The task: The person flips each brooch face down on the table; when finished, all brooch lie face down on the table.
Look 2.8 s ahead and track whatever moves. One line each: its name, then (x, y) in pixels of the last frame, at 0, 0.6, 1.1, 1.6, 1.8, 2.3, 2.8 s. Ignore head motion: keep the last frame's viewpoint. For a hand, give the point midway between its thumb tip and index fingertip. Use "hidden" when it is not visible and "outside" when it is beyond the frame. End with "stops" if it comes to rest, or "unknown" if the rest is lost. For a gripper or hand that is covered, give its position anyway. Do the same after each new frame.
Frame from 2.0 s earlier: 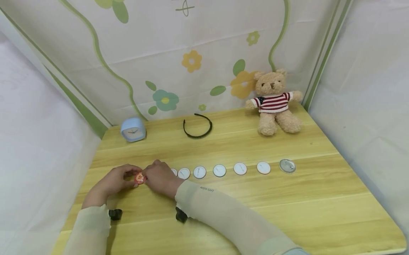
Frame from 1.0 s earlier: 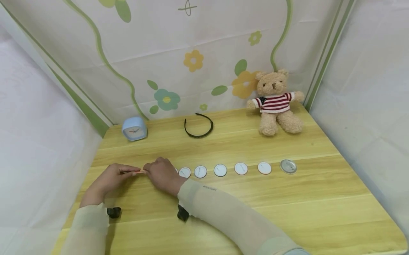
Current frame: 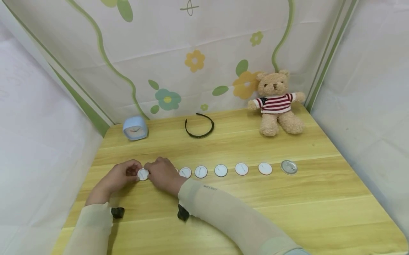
left hand: (139, 175) (140, 174) (140, 175) (140, 176) (140, 176) (140, 173) (144, 157)

